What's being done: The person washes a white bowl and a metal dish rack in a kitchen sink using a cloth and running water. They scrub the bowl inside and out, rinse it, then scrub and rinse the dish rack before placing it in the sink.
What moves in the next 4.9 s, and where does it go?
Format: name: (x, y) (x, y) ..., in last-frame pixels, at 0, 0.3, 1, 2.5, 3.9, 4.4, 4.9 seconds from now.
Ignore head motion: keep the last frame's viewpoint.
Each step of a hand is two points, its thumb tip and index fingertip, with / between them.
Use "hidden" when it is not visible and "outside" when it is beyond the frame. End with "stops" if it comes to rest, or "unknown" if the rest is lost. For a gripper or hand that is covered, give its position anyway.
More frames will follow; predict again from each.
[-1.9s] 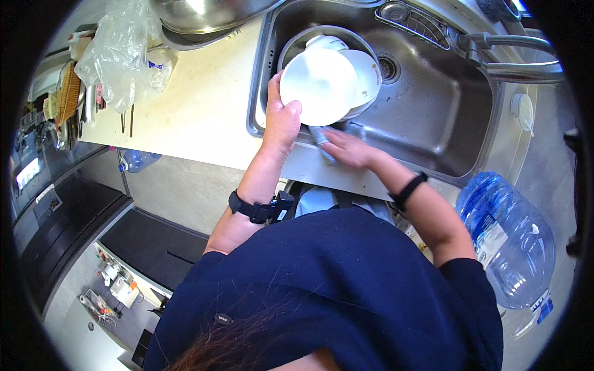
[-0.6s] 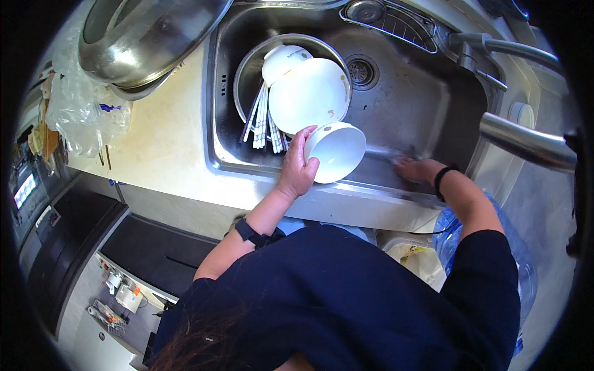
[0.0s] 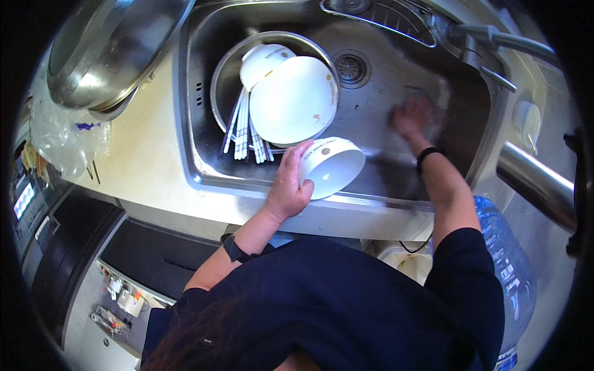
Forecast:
small white bowl: (331, 168) (328, 167) (329, 166) (327, 162) stops
grey dishcloth: (418, 104) (416, 92) (376, 54) (356, 35) hidden (350, 116) (414, 130)
left hand: (305, 180)/(308, 143) (303, 179)/(305, 142) (308, 182)/(307, 144) (307, 179)/(302, 142) stops
right hand: (395, 110)/(408, 95) (390, 96)/(399, 80) (358, 56)/(370, 42) (370, 51)/(358, 36) (337, 106)/(336, 100) (352, 127)/(350, 121) (420, 148)/(423, 134)

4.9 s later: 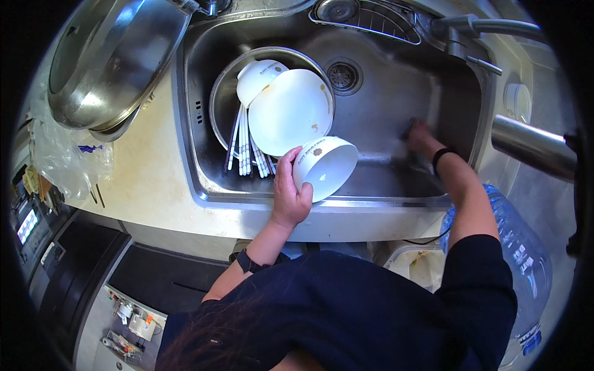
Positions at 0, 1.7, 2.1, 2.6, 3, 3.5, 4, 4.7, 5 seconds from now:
small white bowl: (326, 168) (326, 170) (328, 169) (369, 139) (382, 119) (383, 106) (389, 110) stops
grey dishcloth: (410, 130) (338, 118) (402, 70) hidden hidden hidden (427, 89) (403, 113) (417, 51)
metal wire rack: (368, 19) (368, 19) (368, 19) (368, 19) (368, 19) (368, 19) (368, 19) (373, 10) (333, 66)
round metal sink stopper: (336, 9) (336, 9) (336, 9) (336, 9) (336, 9) (336, 9) (336, 9) (353, 1) (309, 61)
left hand: (304, 182)/(298, 150) (305, 182)/(299, 151) (304, 181)/(300, 150) (349, 151)/(343, 129) (363, 129)/(361, 114) (373, 117)/(365, 107) (339, 22)/(331, 28) (354, 13)/(356, 5) (312, 71)/(314, 58)
right hand: (418, 147)/(419, 133) (342, 141)/(330, 132) (409, 96)/(405, 77) (441, 110)/(445, 98) (451, 61)/(461, 42) (447, 60)/(457, 49) (424, 92)/(436, 75) (411, 111)/(413, 91) (417, 63)/(419, 40)

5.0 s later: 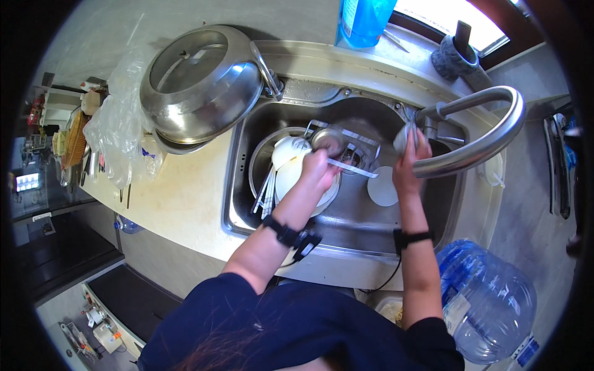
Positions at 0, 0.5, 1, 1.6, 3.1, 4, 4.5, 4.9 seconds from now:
grey dishcloth: (404, 137) (406, 132) (410, 112) (353, 99) (287, 104) (350, 103) (362, 111) (351, 107)
metal wire rack: (343, 148) (328, 183) (319, 188) (308, 186) (302, 184) (307, 180) (308, 179) (298, 179)
round metal sink stopper: (328, 143) (320, 176) (311, 180) (299, 178) (293, 176) (299, 172) (300, 171) (292, 172)
left hand: (329, 151)/(331, 141) (321, 188)/(322, 176) (312, 192)/(313, 181) (301, 190)/(302, 182) (296, 190)/(297, 181) (301, 186)/(301, 176) (302, 186)/(299, 177) (293, 187)/(293, 179)
right hand: (403, 147)/(405, 129) (404, 133)/(407, 120) (407, 125)/(413, 112) (363, 110)/(361, 97) (301, 117)/(292, 102) (359, 107)/(356, 99) (372, 103)/(375, 95) (354, 110)/(348, 102)

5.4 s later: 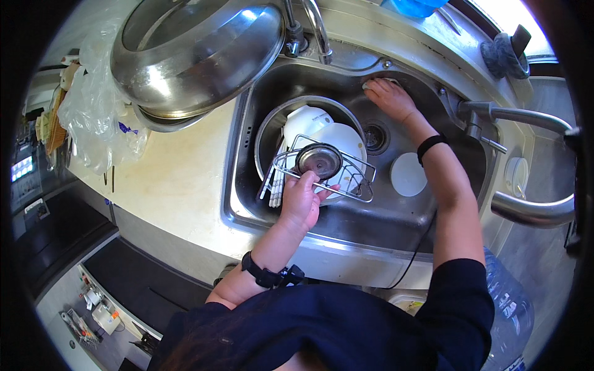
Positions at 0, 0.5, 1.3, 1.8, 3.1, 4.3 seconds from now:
grey dishcloth: (373, 84) (371, 85) (418, 96) (424, 108) (436, 149) (384, 207)
metal wire rack: (326, 170) (326, 164) (355, 137) (385, 118) (373, 173) (327, 170)
round metal sink stopper: (319, 161) (318, 157) (345, 127) (376, 107) (401, 146) hidden
left hand: (317, 175)/(313, 163) (316, 170)/(314, 158) (342, 141)/(337, 131) (375, 120)/(372, 109) (370, 169)/(364, 141) (324, 173)/(319, 153)
right hand: (380, 101)/(376, 94) (378, 103)/(374, 95) (430, 108)/(429, 99) (436, 122)/(435, 116) (432, 130)/(417, 136) (384, 187)/(379, 181)

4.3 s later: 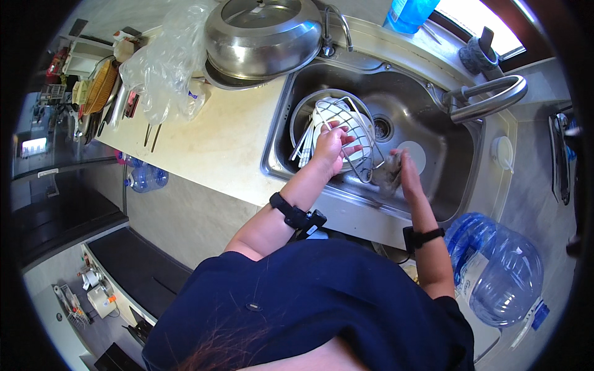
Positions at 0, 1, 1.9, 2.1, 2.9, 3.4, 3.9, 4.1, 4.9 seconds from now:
grey dishcloth: (390, 174) (377, 121) (388, 104) (382, 121) (391, 111) (372, 143) (372, 137) (372, 151) (375, 133)
metal wire rack: (346, 135) (349, 119) (368, 128) (359, 125) (368, 149) (354, 130) (349, 116) (347, 117) (334, 100)
left hand: (344, 135)/(340, 124) (352, 125)/(338, 108) (363, 137)/(361, 112) (357, 135)/(355, 110) (361, 161)/(369, 134) (355, 143)/(348, 114) (354, 130)/(345, 103) (351, 128)/(341, 99) (353, 116)/(323, 90)
right hand: (389, 155)/(385, 156) (382, 128)/(377, 119) (381, 109)/(383, 109) (377, 124)/(375, 122) (388, 112)/(392, 115) (370, 143)/(371, 144) (371, 131)/(371, 132) (377, 144)/(367, 141) (379, 126)/(374, 124)

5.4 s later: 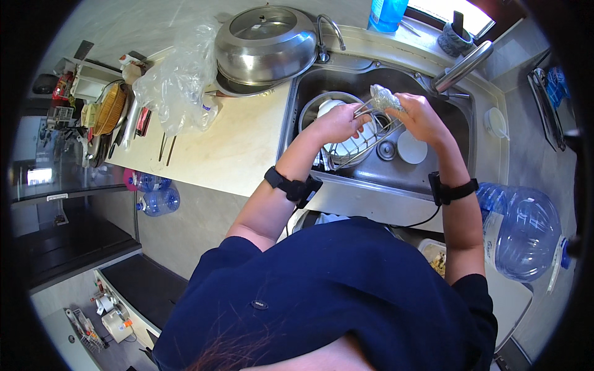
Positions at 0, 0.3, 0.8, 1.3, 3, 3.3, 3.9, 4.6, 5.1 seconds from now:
grey dishcloth: (384, 101) (393, 88) (386, 113) (385, 88) (382, 96) (386, 111) (382, 109) (377, 116) (367, 152)
metal wire rack: (357, 136) (366, 129) (372, 121) (374, 130) (371, 112) (375, 119) (374, 118) (374, 131) (368, 126)
left hand: (370, 120)/(365, 114) (360, 119)/(355, 112) (360, 124)/(352, 108) (363, 128)/(358, 114) (363, 121)/(355, 105) (363, 123)/(359, 110) (366, 110)/(361, 113) (370, 122)/(363, 126) (366, 114)/(360, 119)
right hand: (391, 113)/(389, 103) (398, 89)/(393, 91) (378, 125)/(377, 121) (384, 99)/(387, 105) (369, 108)/(367, 110) (374, 124)/(382, 121) (370, 151)/(370, 142) (370, 144)/(371, 126) (371, 159)/(371, 163)

